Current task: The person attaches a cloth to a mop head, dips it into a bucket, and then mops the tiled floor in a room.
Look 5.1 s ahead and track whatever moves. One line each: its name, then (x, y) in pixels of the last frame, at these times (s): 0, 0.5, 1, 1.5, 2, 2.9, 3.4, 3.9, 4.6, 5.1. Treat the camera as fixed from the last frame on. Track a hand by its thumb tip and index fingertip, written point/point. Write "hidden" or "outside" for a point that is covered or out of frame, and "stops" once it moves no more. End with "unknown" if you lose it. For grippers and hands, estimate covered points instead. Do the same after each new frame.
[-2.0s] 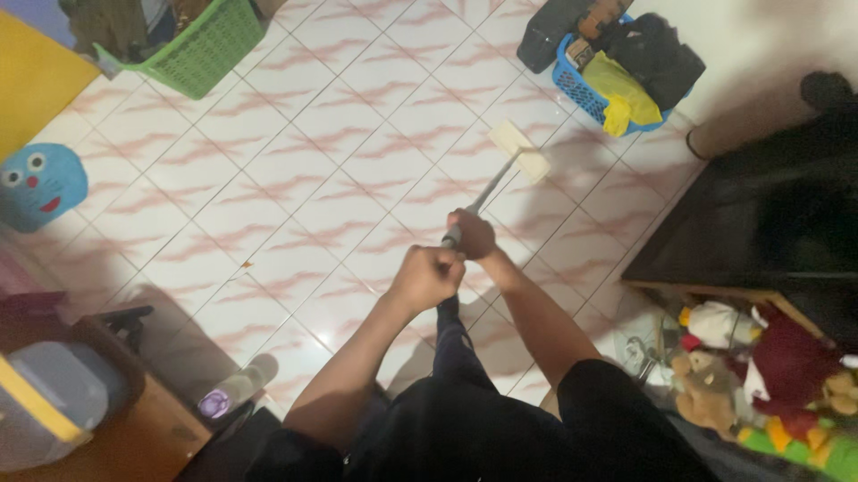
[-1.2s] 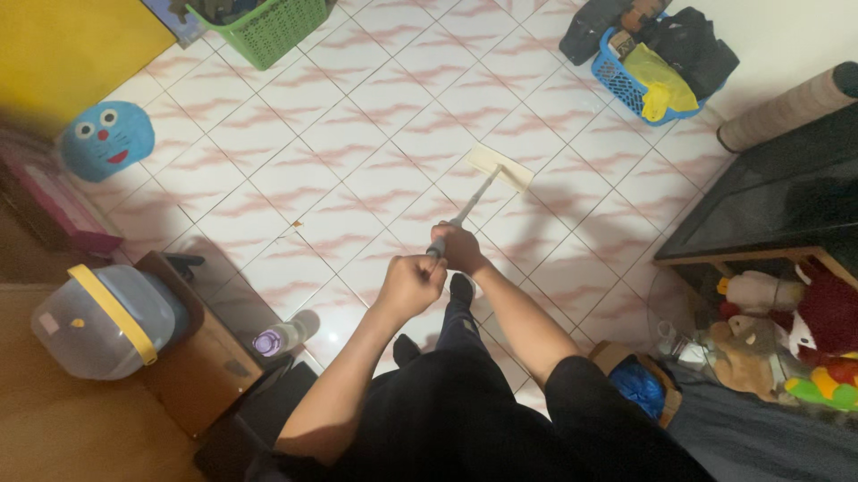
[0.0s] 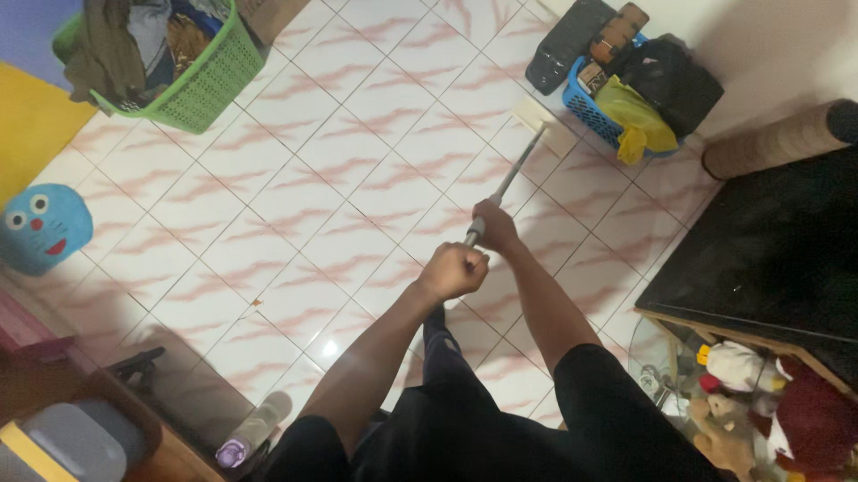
flat mop with grey handle and cream head: (513, 171) (497, 186) (334, 394) (366, 345) (342, 377) (490, 143) (396, 261) (314, 440) outside outside
left hand: (484, 260)/(469, 273) (463, 278)/(460, 286) outside (314, 472)/outside outside (462, 234)/(454, 242) (344, 369)/(339, 382) outside outside outside
right hand: (471, 226)/(476, 219) (453, 242)/(460, 232) (299, 421)/(313, 404) (338, 370)/(349, 357) (314, 399)/(328, 382) (454, 203)/(457, 197) (363, 296)/(370, 289) (310, 435)/(317, 421) outside outside

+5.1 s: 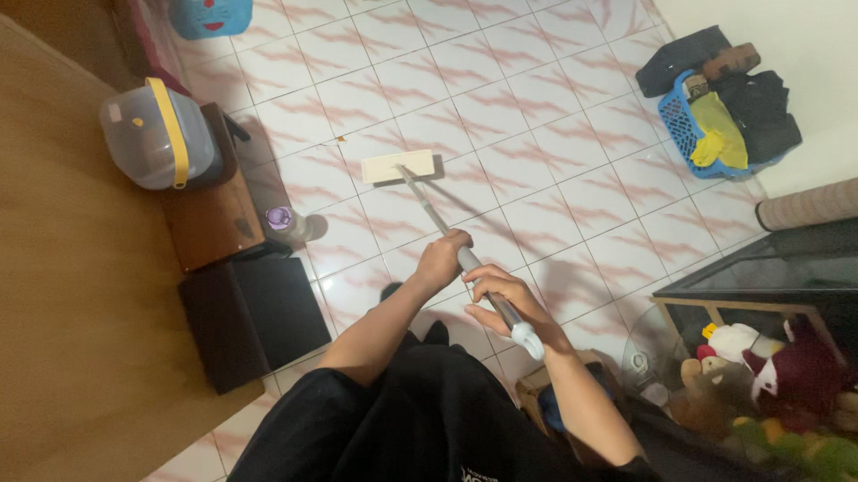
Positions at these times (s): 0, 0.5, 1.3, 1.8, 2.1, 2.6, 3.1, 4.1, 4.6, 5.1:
flat mop with grey handle and cream head: (437, 220) (451, 179) (503, 271) (542, 339) (541, 246) (550, 197) (618, 358) (523, 270) (570, 360) (562, 355)
left hand: (466, 257)/(469, 245) (468, 224)/(477, 216) (512, 318)/(517, 306) (553, 370)/(551, 349) (545, 294)/(550, 264) (557, 249)/(553, 234) (636, 417)/(633, 400) (534, 313)/(538, 303) (586, 396)/(586, 382) (567, 395)/(572, 385)
right hand: (468, 310)/(479, 304) (474, 308)/(479, 275) (529, 418)/(534, 412) (596, 481)/outside (597, 345)/(600, 363) (583, 289)/(589, 307) outside (594, 376)/(597, 391) outside outside

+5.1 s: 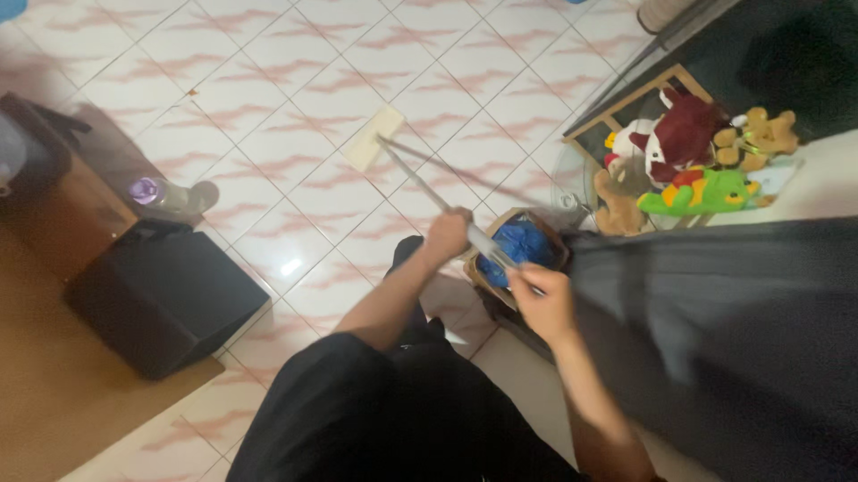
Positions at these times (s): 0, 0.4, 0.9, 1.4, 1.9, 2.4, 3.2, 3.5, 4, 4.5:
flat mop with grey handle and cream head: (429, 191) (496, 257) (415, 186) (411, 174) (344, 81) (399, 200) (399, 311) (365, 285) (369, 259) (476, 163)
left hand: (467, 237)/(469, 226) (540, 301)/(537, 282) (446, 226)/(451, 218) (452, 219)/(452, 209) (379, 141)/(381, 137) (430, 252)/(431, 246) (386, 292)/(401, 271) (308, 356)/(335, 325) (326, 340)/(295, 347) (432, 237)/(405, 241)
right hand: (512, 273)/(519, 288) (618, 343)/(618, 370) (478, 269)/(480, 283) (487, 237)/(495, 262) (384, 157)/(394, 174) (434, 301)/(439, 321) (358, 363)/(371, 369) (336, 318)/(342, 293) (338, 289)/(352, 284) (427, 192)/(434, 200)

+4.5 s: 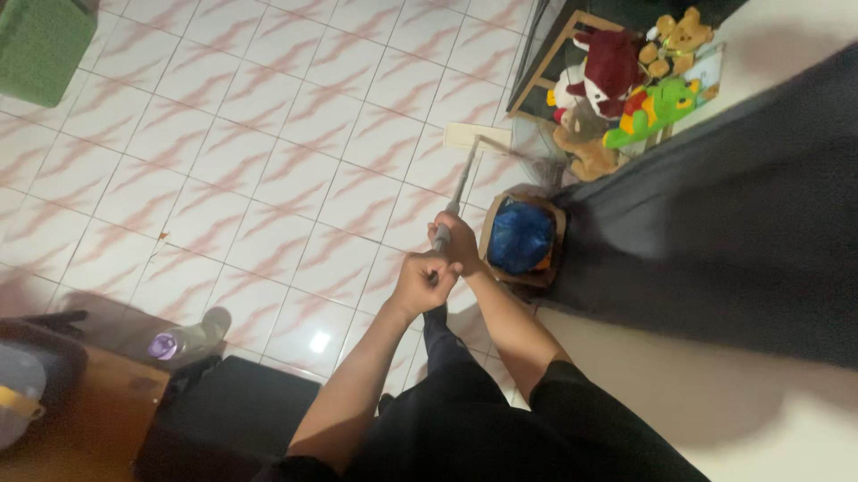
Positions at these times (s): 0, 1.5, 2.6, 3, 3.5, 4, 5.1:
flat mop with grey handle and cream head: (461, 183) (455, 168) (381, 383) (397, 329) (394, 345) (447, 204) (439, 210)
left hand: (458, 269)/(437, 284) (435, 243)/(418, 264) outside (375, 425)/(347, 445) (384, 462)/(354, 460) (478, 283)/(455, 294) (460, 294)/(435, 314)
right hand: (429, 228)/(439, 231) (419, 216)/(429, 219) (348, 408)/(361, 401) (364, 359)/(374, 345) (371, 351)/(381, 341) (431, 223)/(441, 225) (420, 256)/(426, 252)

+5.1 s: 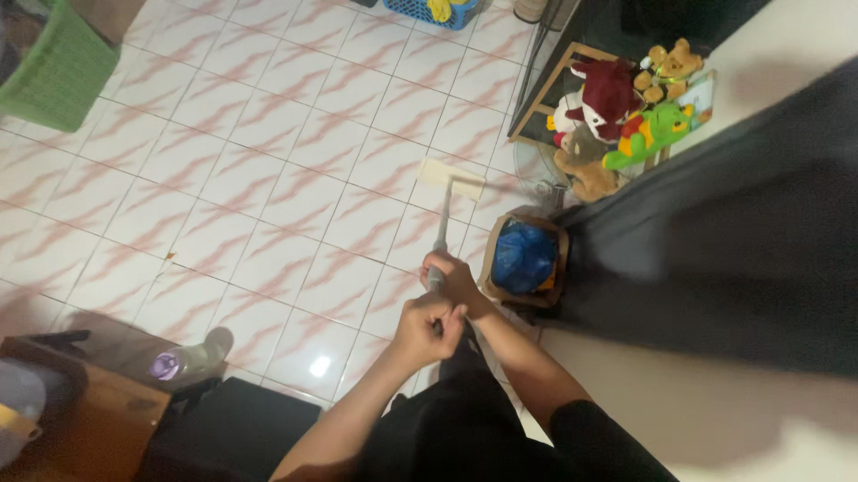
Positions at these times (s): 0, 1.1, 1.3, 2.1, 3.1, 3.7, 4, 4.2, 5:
flat mop with grey handle and cream head: (442, 228) (453, 172) (456, 162) (518, 26) (468, 114) outside outside outside (460, 44)
left hand: (462, 309)/(438, 328) (461, 230)/(435, 255) (445, 205)/(431, 237) (504, 53)/(501, 70) (482, 155)/(465, 176) (476, 21)/(467, 38) (483, 8)/(474, 27) (473, 10)/(466, 27) (436, 70)/(426, 93)
right hand: (423, 273)/(429, 270) (425, 242)/(436, 229) (420, 214)/(431, 207) (483, 90)/(491, 85) (435, 173)/(451, 170) (461, 65)/(469, 60) (470, 42)/(481, 40) (461, 44)/(472, 42) (417, 109)/(429, 108)

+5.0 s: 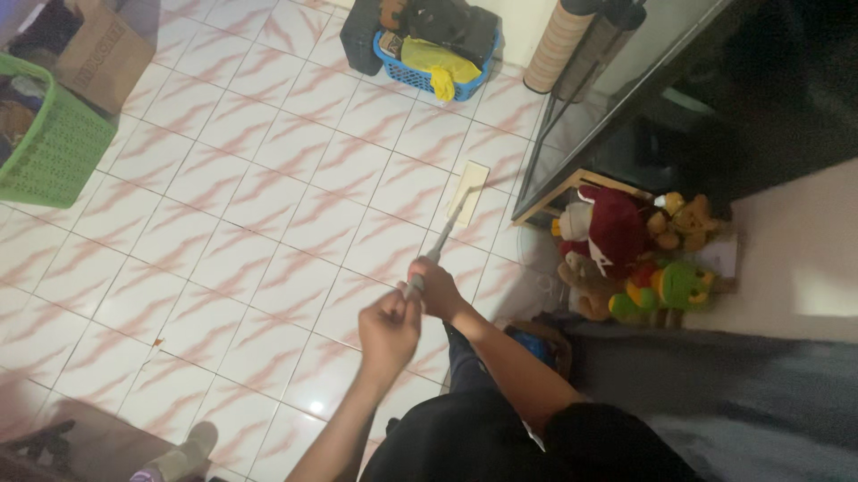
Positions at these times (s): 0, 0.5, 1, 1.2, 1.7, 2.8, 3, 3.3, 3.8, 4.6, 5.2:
flat mop with grey handle and cream head: (446, 232) (484, 160) (503, 93) (502, 86) (509, 96) (538, 117) (528, 128) (495, 159) (504, 99) (467, 142) (391, 303)
left hand: (413, 290)/(400, 321) (478, 225)/(473, 239) (500, 151)/(497, 156) (497, 139)/(496, 147) (511, 158)/(506, 167) (523, 167)/(522, 173) (518, 185)/(514, 191) (501, 234)/(499, 234) (513, 170)/(509, 175) (459, 221)/(457, 224) (372, 412)/(349, 437)
right hand: (400, 283)/(414, 278) (456, 222)/(466, 218) (473, 162)/(484, 152) (469, 154)/(482, 146) (479, 166)/(490, 159) (497, 176)/(507, 174) (487, 188)/(499, 187) (459, 225)/(475, 221) (483, 168)/(488, 164) (430, 205)/(445, 202) (362, 343)/(377, 336)

